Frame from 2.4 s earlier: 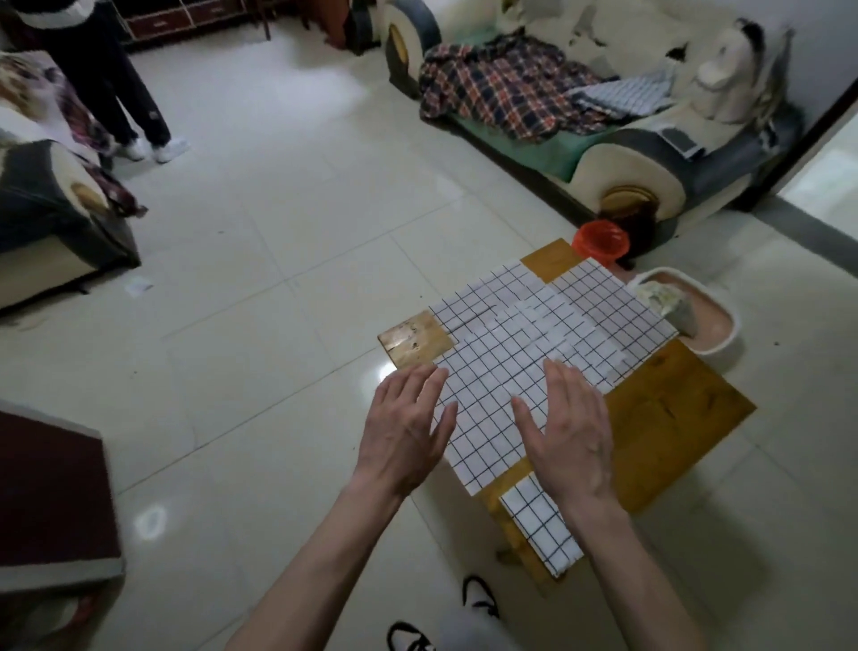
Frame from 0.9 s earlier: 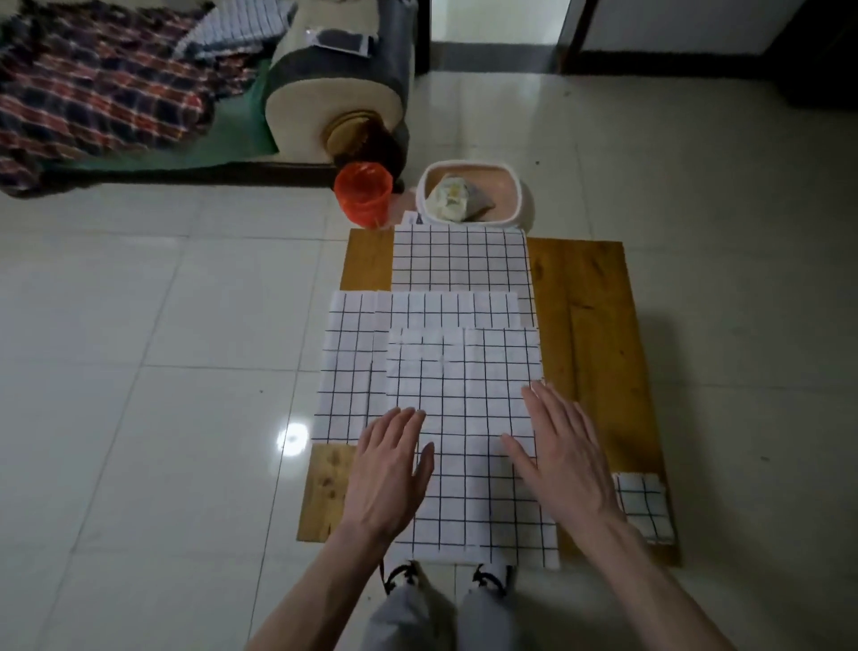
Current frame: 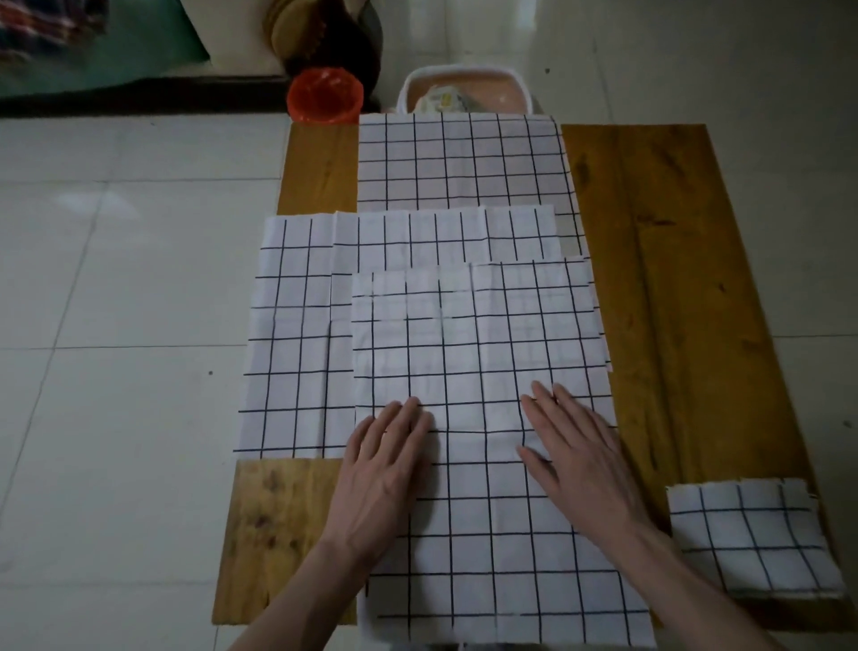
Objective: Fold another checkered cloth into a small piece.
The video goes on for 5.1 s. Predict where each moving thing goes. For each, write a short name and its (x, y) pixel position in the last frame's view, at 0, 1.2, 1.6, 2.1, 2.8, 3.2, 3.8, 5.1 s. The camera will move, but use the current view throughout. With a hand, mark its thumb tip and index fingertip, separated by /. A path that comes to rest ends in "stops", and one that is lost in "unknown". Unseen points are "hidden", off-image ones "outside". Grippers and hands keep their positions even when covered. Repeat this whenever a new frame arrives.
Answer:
white checkered cloth: (485, 432) (492, 441) (488, 402) (498, 285) (465, 380) (466, 388) stops
left hand: (403, 462)/(421, 410) (423, 432)/(426, 431) (416, 397)/(415, 394) (342, 301)/(371, 263) (381, 486)/(404, 447) (408, 515)/(407, 458) (428, 529)/(414, 468) (431, 516)/(413, 462)
right hand: (524, 446)/(528, 397) (555, 440)/(543, 421) (569, 395)/(581, 397) (672, 309)/(660, 283) (597, 484)/(578, 439) (542, 503)/(541, 450) (468, 537)/(478, 477) (568, 483)/(596, 453)

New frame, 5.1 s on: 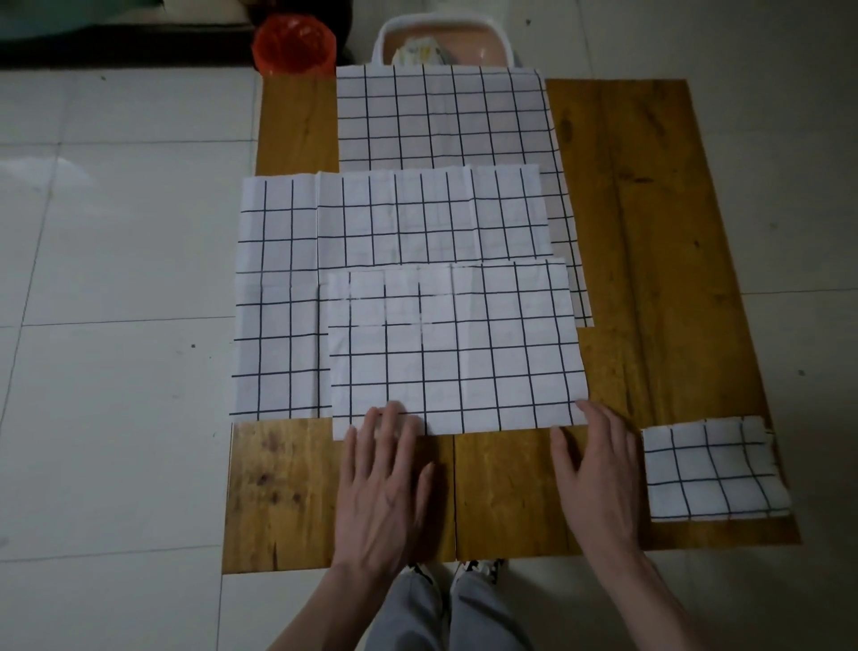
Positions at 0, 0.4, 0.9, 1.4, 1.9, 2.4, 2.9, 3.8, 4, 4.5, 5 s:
white checkered cloth: (456, 348) (458, 349) (462, 349) (411, 340) (397, 352) (393, 352) (393, 351) (434, 342) stops
left hand: (427, 466)/(408, 419) (466, 474)/(454, 419) (470, 473)/(455, 419) (385, 459)/(357, 425) (355, 451)/(339, 410) (357, 463)/(349, 419) (344, 450)/(335, 415) (402, 455)/(393, 409) (406, 454)/(389, 405) (431, 463)/(416, 409) (421, 460)/(398, 408)
right hand: (554, 430)/(578, 402) (553, 406)/(595, 393) (570, 402)/(566, 405) (449, 404)/(448, 368) (370, 423)/(373, 391) (357, 426)/(363, 385) (436, 368)/(458, 340) (439, 401)/(426, 421) (455, 423)/(450, 396) (445, 447)/(452, 392) (495, 422)/(512, 371)

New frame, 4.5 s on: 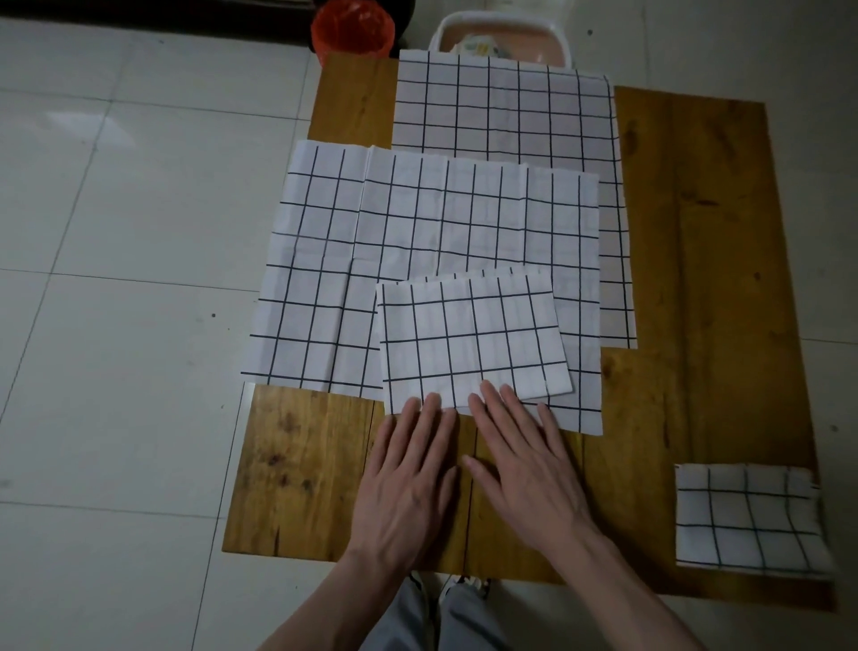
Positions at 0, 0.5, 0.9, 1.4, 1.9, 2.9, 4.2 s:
white checkered cloth: (472, 341) (472, 341) (472, 341) (477, 341) (491, 349) (507, 361) (475, 371)
left hand: (450, 466)/(440, 408) (440, 462)/(422, 404) (447, 459)/(425, 405) (472, 447)/(461, 397) (480, 449)/(467, 401) (485, 453)/(471, 400) (437, 446)/(433, 407)
right hand: (467, 452)/(480, 396) (522, 433)/(546, 382) (529, 421)/(547, 378) (540, 379)/(578, 345) (551, 386)/(560, 375) (529, 405)/(517, 388) (510, 351)/(528, 323)

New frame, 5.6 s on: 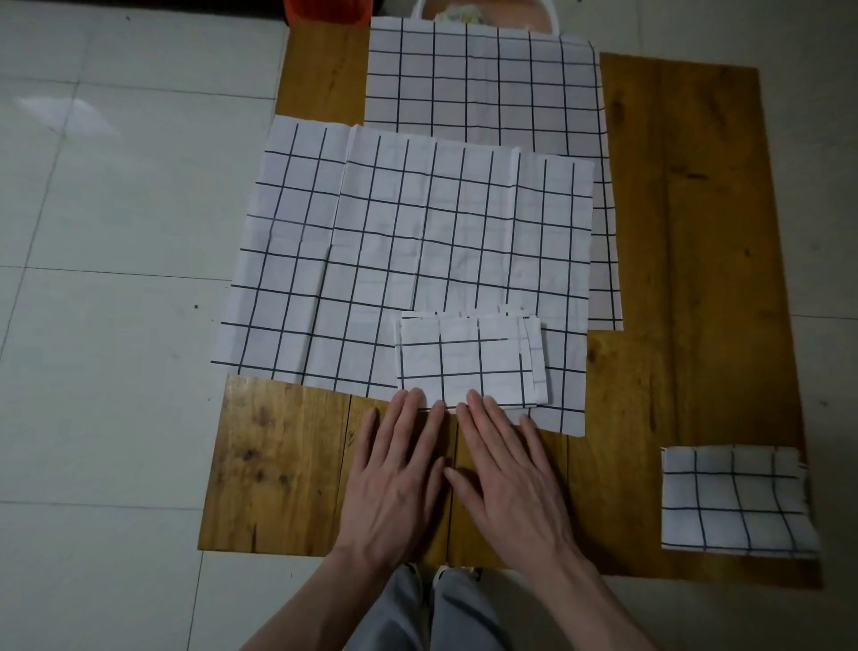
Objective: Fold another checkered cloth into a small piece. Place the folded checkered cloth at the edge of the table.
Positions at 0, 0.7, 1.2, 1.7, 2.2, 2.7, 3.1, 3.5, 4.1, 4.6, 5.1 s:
white checkered cloth: (472, 361) (472, 361) (471, 361) (477, 361) (511, 385) (730, 419) hidden hidden hidden hidden hidden
left hand: (437, 457)/(431, 403) (445, 462)/(430, 402) (433, 379)/(389, 368) (431, 376)/(416, 371) (491, 356)/(494, 347) (654, 330)/(628, 361) unknown
right hand: (448, 464)/(467, 404) (501, 448)/(527, 396) (516, 405)/(523, 400) (509, 394)/(520, 393) (516, 344)/(510, 323) outside unknown

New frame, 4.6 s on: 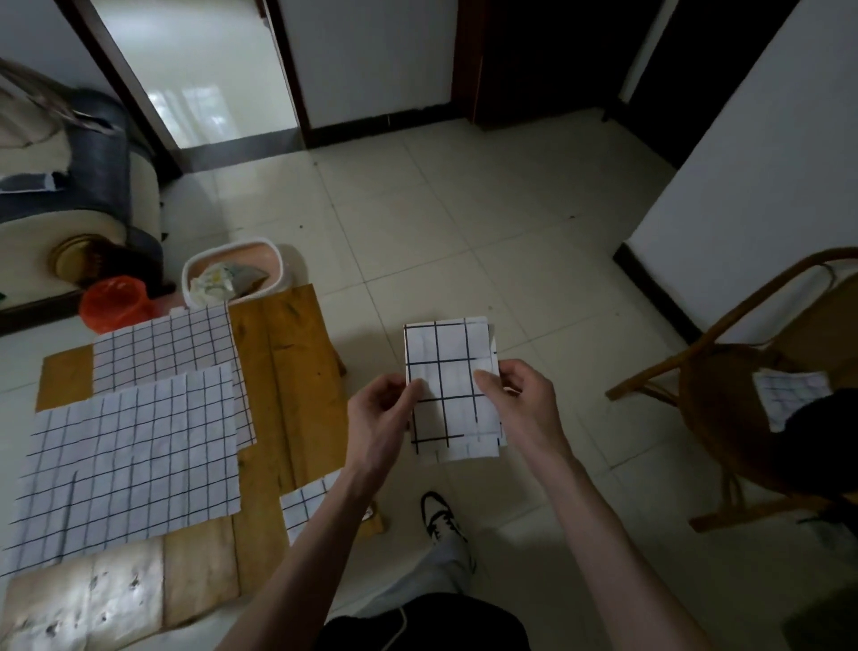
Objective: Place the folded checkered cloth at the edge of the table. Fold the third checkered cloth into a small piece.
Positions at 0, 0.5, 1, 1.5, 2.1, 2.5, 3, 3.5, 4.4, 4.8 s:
white checkered cloth: (453, 388) (422, 287) (360, 247) (313, 260) (288, 334) (292, 387) (309, 425) (307, 430) stops
left hand: (419, 382)/(421, 390) (394, 289)/(396, 299) (339, 250)/(340, 257) (301, 279)/(301, 275) (286, 356)/(284, 353) (290, 411)/(282, 407) (311, 448)/(306, 451) (310, 454)/(307, 457) (270, 406)/(255, 427) (249, 442)/(224, 488)
right hand: (477, 373)/(480, 382) (438, 264)/(441, 268) (370, 219)/(372, 224) (311, 236)/(314, 239) (274, 312)/(273, 315) (284, 370)/(282, 372) (296, 408)/(293, 410) (296, 414)/(291, 413) (265, 368)/(235, 372) (217, 379)/(163, 388)

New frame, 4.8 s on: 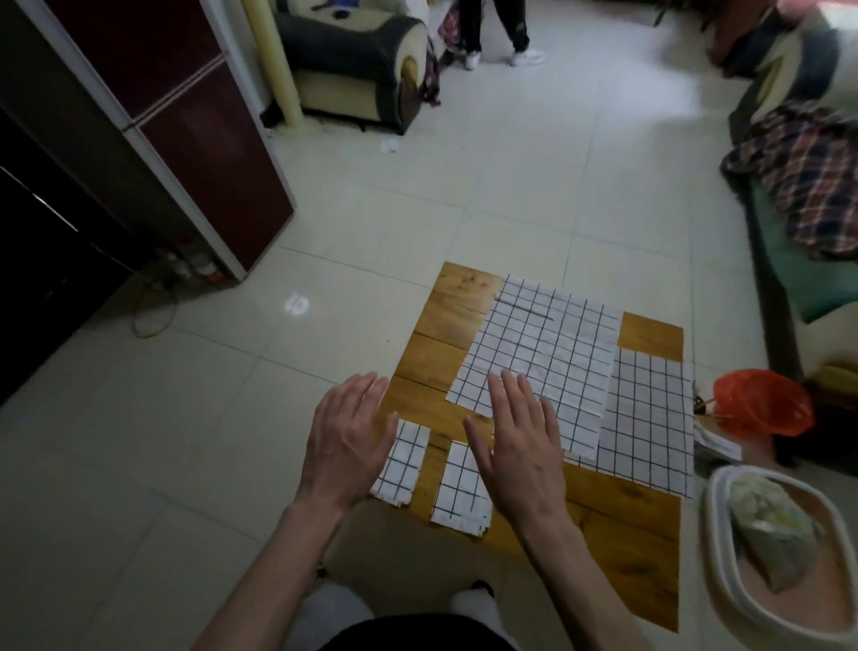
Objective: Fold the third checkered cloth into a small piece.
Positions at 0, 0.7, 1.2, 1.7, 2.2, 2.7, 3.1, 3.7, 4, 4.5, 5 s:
left hand: (392, 413)/(380, 381) (191, 299)/(198, 274) (246, 235)/(253, 218) (338, 157)/(347, 147) (412, 102)/(423, 95) (475, 67)/(490, 67) (553, 72)/(569, 71) (638, 119)/(658, 126) (688, 136)/(706, 149) (665, 189)/(671, 209) (620, 239)/(621, 261)
right hand: (469, 418)/(496, 376) (276, 315)/(320, 285) (301, 253)/(340, 239) (373, 190)/(405, 179) (437, 134)/(466, 146) (489, 96)/(515, 110) (547, 112)/(569, 132) (623, 137)/(633, 170) (655, 156)/(654, 190) (634, 172)/(610, 202) (570, 233)/(549, 258)

